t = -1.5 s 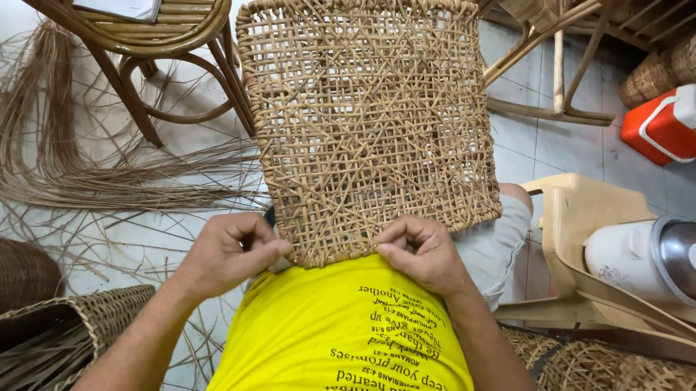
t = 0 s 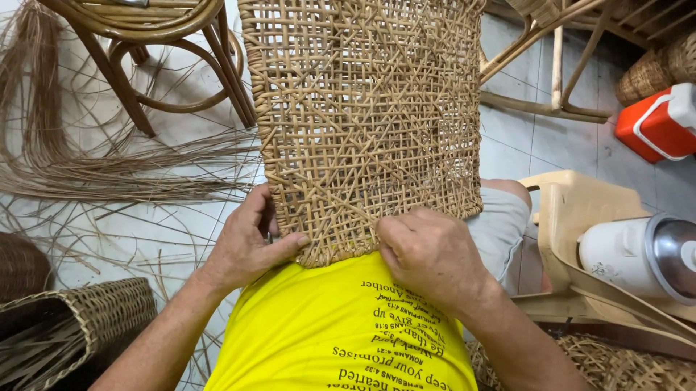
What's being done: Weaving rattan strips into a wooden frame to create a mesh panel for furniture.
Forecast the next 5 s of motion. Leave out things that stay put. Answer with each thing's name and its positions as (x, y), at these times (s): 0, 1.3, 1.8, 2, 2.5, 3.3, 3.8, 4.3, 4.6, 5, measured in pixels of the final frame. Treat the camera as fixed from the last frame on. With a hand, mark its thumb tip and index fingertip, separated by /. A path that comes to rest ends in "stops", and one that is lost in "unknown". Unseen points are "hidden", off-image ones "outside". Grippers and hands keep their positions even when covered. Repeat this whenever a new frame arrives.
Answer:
right hand: (385, 228)/(386, 247) (381, 232)/(384, 249) (381, 232)/(386, 249) (381, 233)/(386, 249) (378, 234)/(384, 248) (382, 231)/(385, 244) (391, 233)/(391, 245) (401, 241)/(392, 247) stops

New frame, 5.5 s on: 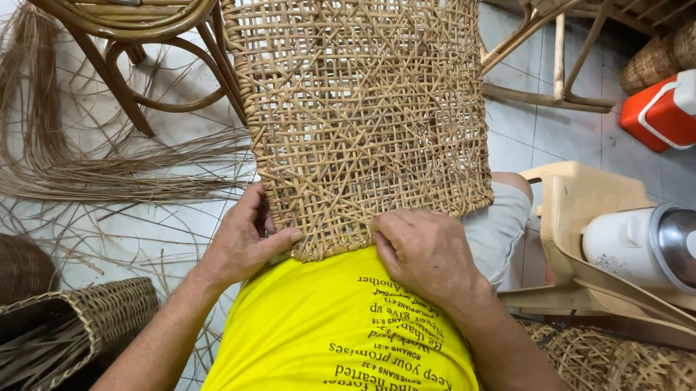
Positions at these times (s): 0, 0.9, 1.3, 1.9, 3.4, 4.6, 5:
woven rattan mesh panel: (359, 113) (361, 110) (367, 114) (368, 123) (372, 128) (378, 118) (382, 114)
thin rattan strip: (353, 211) (377, 212) (408, 207) (416, 206) (391, 225) (387, 224) (384, 222)
left hand: (298, 236)/(279, 203) (298, 232)/(278, 201) (299, 232)/(283, 194) (302, 234)/(286, 195) (314, 231)/(311, 190) (302, 252)/(276, 235) (351, 252)/(347, 230)
right hand: (374, 228)/(374, 233) (408, 232)/(401, 226) (427, 229)/(423, 222) (428, 219)/(429, 211) (425, 237)/(416, 236) (423, 243)/(414, 245) (419, 238)/(411, 241)

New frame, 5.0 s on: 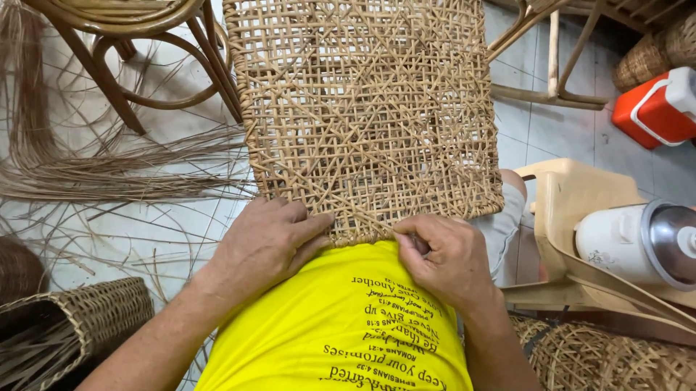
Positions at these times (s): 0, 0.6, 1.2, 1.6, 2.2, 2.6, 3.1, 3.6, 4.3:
left hand: (330, 243)/(329, 223) (328, 246)/(330, 222) (329, 242)/(326, 227) (330, 244)/(334, 229) (328, 245)/(333, 234) (328, 245)/(332, 235) (328, 245)/(329, 237) (329, 245)/(330, 238) (328, 244)/(337, 234)
right hand: (403, 235)/(394, 237) (389, 225)/(381, 229) (395, 228)/(389, 235) (390, 230)/(386, 241) (392, 233)/(390, 243) (386, 228)/(387, 239) (395, 223)/(398, 233) (392, 230)/(393, 240) (404, 231)/(403, 238)

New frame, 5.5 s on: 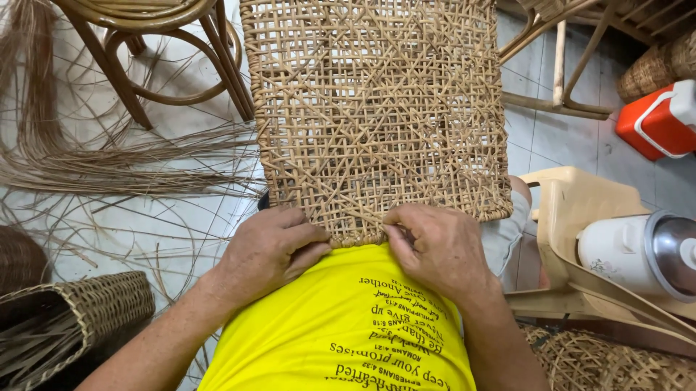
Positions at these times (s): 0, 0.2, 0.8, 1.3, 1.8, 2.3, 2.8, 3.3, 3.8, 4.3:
woven rattan mesh panel: (376, 111) (376, 110) (374, 113) (374, 126) stops
thin rattan strip: (364, 213) (361, 210) (361, 208) (366, 214) (359, 211) (362, 209) (357, 210) (358, 212) (349, 206) (344, 201)
left hand: (329, 245)/(325, 240) (307, 233)/(296, 226) (310, 224)/(295, 195) (321, 238)/(304, 204) (316, 235)/(296, 197) stops
right hand: (389, 221)/(388, 228) (387, 217)/(385, 225) (386, 214)/(385, 222) (391, 220)/(393, 229) (382, 219)/(383, 228) (387, 217)/(388, 226) (380, 217)/(381, 228) (383, 217)/(379, 226) (367, 212)/(367, 221) (359, 208)/(361, 215)

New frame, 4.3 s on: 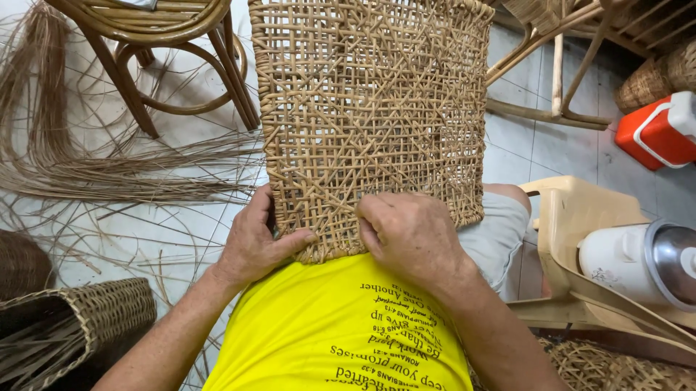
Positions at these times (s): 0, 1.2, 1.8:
thin rattan strip: (344, 205) (328, 203) (342, 207)
right hand: (359, 213)/(360, 219) (345, 219)/(348, 216) (370, 224)/(366, 221)

